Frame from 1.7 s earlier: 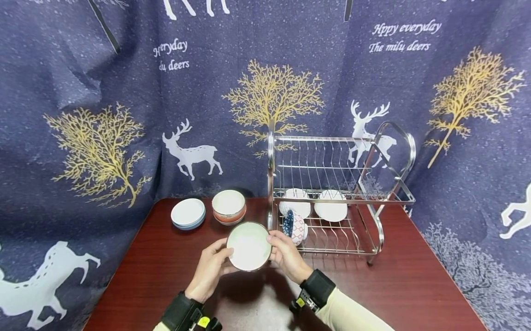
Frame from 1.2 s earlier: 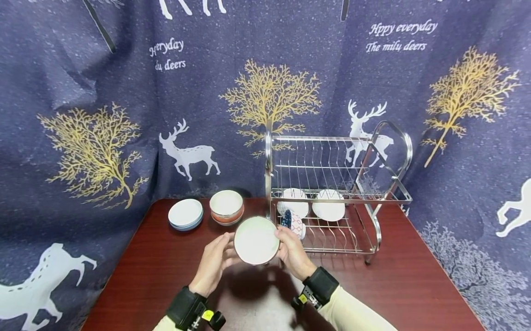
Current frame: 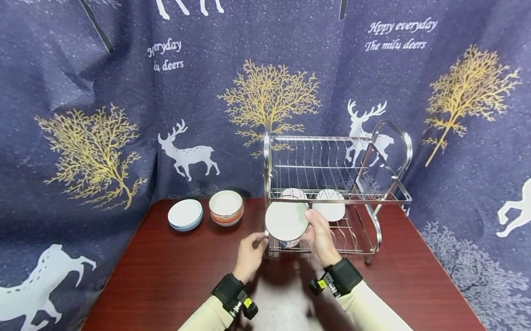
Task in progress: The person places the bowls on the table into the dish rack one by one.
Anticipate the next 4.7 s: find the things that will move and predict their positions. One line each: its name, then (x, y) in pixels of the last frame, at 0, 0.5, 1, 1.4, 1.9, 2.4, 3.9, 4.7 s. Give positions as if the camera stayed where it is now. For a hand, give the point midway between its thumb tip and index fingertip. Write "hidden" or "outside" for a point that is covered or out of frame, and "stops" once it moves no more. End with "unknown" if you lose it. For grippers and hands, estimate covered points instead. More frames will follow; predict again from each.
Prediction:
pale green-white bowl with dark rim: (286, 220) (295, 218) (309, 211) (315, 209) (319, 213) (309, 224) (302, 228) (301, 226)
right hand: (303, 215) (311, 213) (326, 209) (330, 208) (323, 212) (309, 222) (303, 226) (299, 220)

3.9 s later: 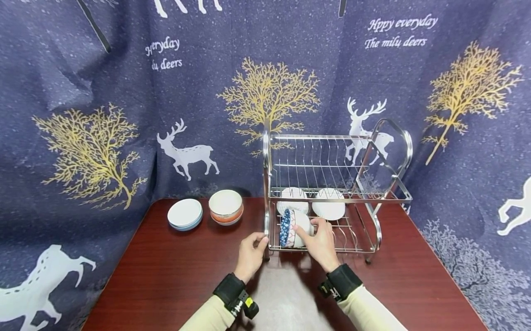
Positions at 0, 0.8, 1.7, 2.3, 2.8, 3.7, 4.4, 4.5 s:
left hand: (266, 238) (266, 239) (265, 241) (263, 243) (256, 242) (238, 230) (214, 215) (213, 214)
right hand: (303, 225) (299, 219) (277, 218) (265, 222) (264, 227) (265, 230) stops

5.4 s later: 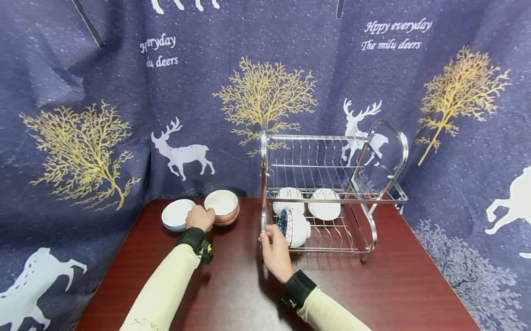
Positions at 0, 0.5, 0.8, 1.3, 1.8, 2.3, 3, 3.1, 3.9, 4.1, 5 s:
white ceramic bowl: (222, 203) (221, 203) (221, 204) (216, 202) (216, 206) (224, 217) (233, 234) (233, 236) (246, 246) stops
left hand: (208, 214) (207, 213) (206, 213) (202, 212) (200, 217) (207, 227) (213, 241) (214, 243) (227, 249) stops

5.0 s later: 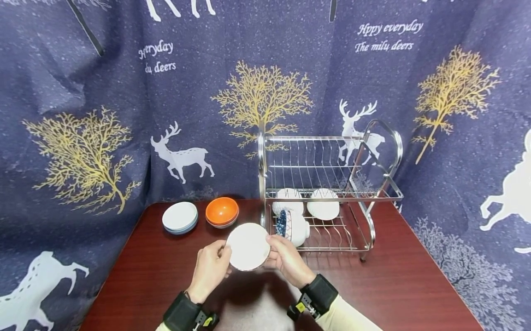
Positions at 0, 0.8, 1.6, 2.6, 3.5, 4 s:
white ceramic bowl: (248, 246) (260, 239) (279, 230) (306, 217) (321, 210) (323, 212)
left hand: (229, 249) (238, 237) (259, 239) stops
right hand: (263, 240) (274, 232) (293, 223) (323, 218) (335, 216) (327, 218)

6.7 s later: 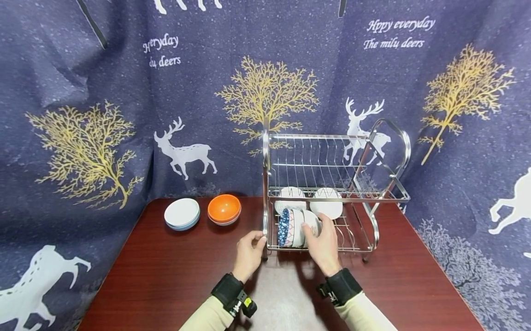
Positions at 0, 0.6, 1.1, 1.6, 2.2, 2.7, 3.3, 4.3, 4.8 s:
left hand: (264, 237) (264, 238) (258, 238) (245, 239) (232, 236) (217, 224) (212, 216) (210, 216) (207, 216)
right hand: (310, 219) (294, 217) (282, 220) (272, 224) (264, 228) (263, 230) (263, 233) stops

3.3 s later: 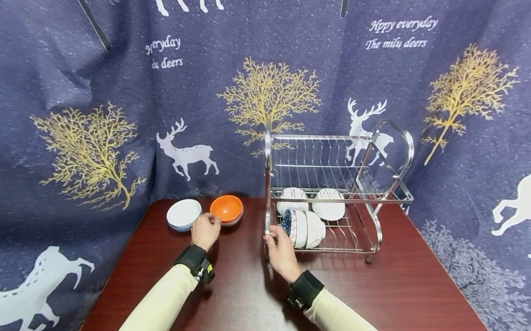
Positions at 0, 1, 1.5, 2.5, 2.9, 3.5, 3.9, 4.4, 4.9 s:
orange bowl: (227, 209) (226, 209) (226, 211) (222, 212) (225, 211) (234, 217) (239, 223) (243, 229) (250, 233)
left hand: (214, 217) (212, 217) (210, 217) (208, 217) (208, 216) (216, 221) (220, 225) (225, 231) (231, 234)

